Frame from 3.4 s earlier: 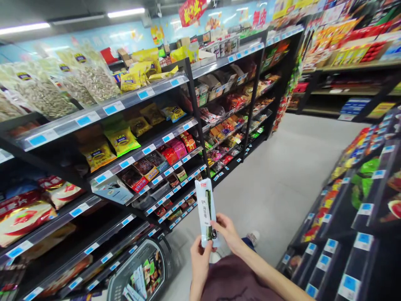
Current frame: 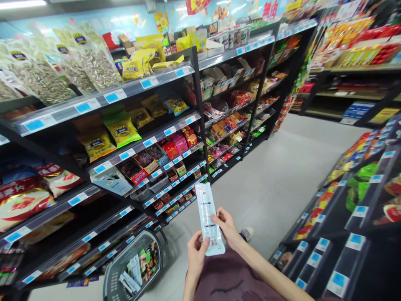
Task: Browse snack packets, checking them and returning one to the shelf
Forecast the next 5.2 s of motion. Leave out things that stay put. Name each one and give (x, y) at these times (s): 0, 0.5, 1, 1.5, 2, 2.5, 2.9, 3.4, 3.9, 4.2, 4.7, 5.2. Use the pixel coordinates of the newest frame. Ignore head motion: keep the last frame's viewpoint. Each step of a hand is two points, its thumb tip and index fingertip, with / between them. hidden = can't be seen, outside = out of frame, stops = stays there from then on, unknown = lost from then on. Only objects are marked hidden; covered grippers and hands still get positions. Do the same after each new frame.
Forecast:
light blue seaweed roll packet: (209, 219) (211, 221) (210, 212) (200, 217) (132, 187) (85, 172) (85, 168) (89, 171) hidden hidden hidden hidden
left hand: (209, 238)/(209, 231) (207, 236)/(211, 231) (203, 227)/(203, 218) (202, 217)/(201, 217) (131, 186)/(122, 183) (84, 171)/(72, 169) (87, 165)/(74, 164) (92, 170)/(81, 166) (96, 171)/(91, 167) (97, 186)/(96, 180) (188, 294)/(191, 288) (183, 264)/(183, 259)
right hand: (213, 216)/(220, 219) (216, 215)/(209, 213) (206, 223)/(210, 209) (203, 225)/(206, 212) (205, 223)/(204, 215) (212, 246)/(209, 245) (213, 249)/(208, 249) (210, 247)/(205, 246) (203, 245)/(202, 245) (207, 248)/(205, 245) (201, 226)/(208, 227) (191, 204)/(198, 208)

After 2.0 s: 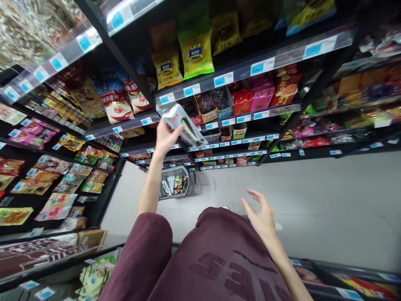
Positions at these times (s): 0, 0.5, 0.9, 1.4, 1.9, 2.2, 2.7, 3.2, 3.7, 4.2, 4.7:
light blue seaweed roll packet: (186, 126) (148, 91) (148, 87) (151, 92) hidden hidden hidden hidden hidden hidden hidden
left hand: (185, 125)/(177, 118) (147, 89)/(138, 84) (149, 83)/(139, 78) (154, 91)/(145, 83) (157, 95)/(154, 88) (157, 112)/(156, 105) (200, 224)/(204, 222) (204, 205)/(205, 202) (185, 200)/(188, 197) (168, 194)/(170, 191) (181, 200)/(182, 200)
right hand: (245, 200)/(249, 193) (239, 218)/(236, 215) (238, 220)/(233, 216) (236, 217)/(232, 213) (230, 211)/(229, 209) (232, 214)/(231, 211) (237, 195)/(242, 200) (235, 171)/(241, 178) (203, 179)/(209, 183) (180, 180)/(185, 180) (174, 180)/(176, 175)

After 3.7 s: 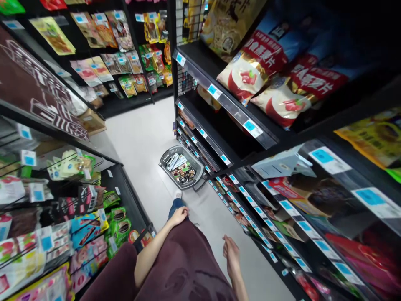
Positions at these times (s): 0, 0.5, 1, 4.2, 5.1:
small black packet with a tan snack: hidden hidden hidden (230, 292) outside
left hand: (184, 213)/(188, 211) (176, 184)/(180, 183) (177, 196)/(178, 196) (221, 286)/(216, 287) unknown
right hand: (223, 236)/(222, 240) (202, 201)/(204, 201) (192, 178)/(196, 172) (249, 294)/(239, 279) outside

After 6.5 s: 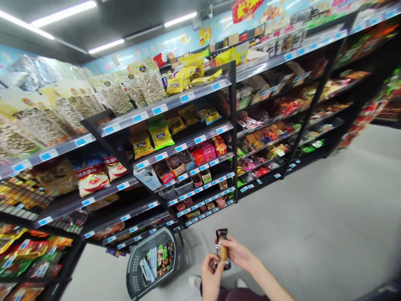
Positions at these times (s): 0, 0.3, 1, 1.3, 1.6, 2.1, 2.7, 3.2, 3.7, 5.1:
left hand: (224, 260)/(220, 263) (228, 266)/(225, 267) (226, 266)/(221, 270) (226, 266)/(223, 269) (226, 266)/(223, 269) (225, 266)/(224, 267) (222, 280)/(229, 262) (217, 274)/(221, 260) (212, 258)/(214, 255) (221, 256)/(222, 257)

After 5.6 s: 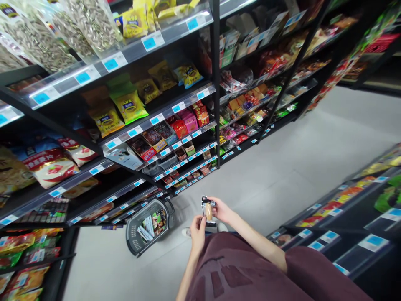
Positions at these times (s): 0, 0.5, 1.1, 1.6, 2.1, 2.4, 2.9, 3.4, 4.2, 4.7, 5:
small black packet with a tan snack: (209, 212) (208, 208) (204, 211) (202, 214) (197, 215) (198, 215) (207, 214) (205, 216) (204, 215) (203, 216) (202, 219)
left hand: (204, 218)/(205, 218) (214, 224)/(213, 214) (203, 219)/(206, 208) (201, 221)/(202, 211) (196, 220)/(192, 215) (196, 220)/(194, 219) (204, 220)/(202, 215) (206, 222)/(202, 218) (205, 223)/(201, 220) (205, 223)/(201, 221) (205, 224)/(200, 227)
right hand: (207, 198)/(208, 202) (209, 196)/(210, 202) (207, 202)/(207, 204) (206, 201)/(207, 205) (206, 203)/(206, 205) (204, 206)/(204, 204) (205, 204)/(204, 205) (202, 214)/(201, 208) (202, 218)/(201, 213) stops

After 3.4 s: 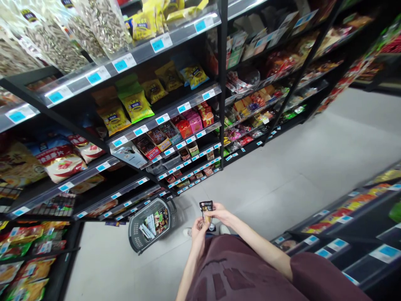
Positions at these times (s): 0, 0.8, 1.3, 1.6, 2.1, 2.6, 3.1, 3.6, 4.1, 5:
left hand: (208, 222)/(205, 218) (207, 223)/(203, 220) (207, 223)/(203, 221) (207, 224)/(202, 227) (208, 224)/(203, 226) (207, 224)/(201, 227) (207, 224)/(202, 226) (207, 225)/(201, 225) (205, 222)/(200, 220) (205, 222)/(200, 220)

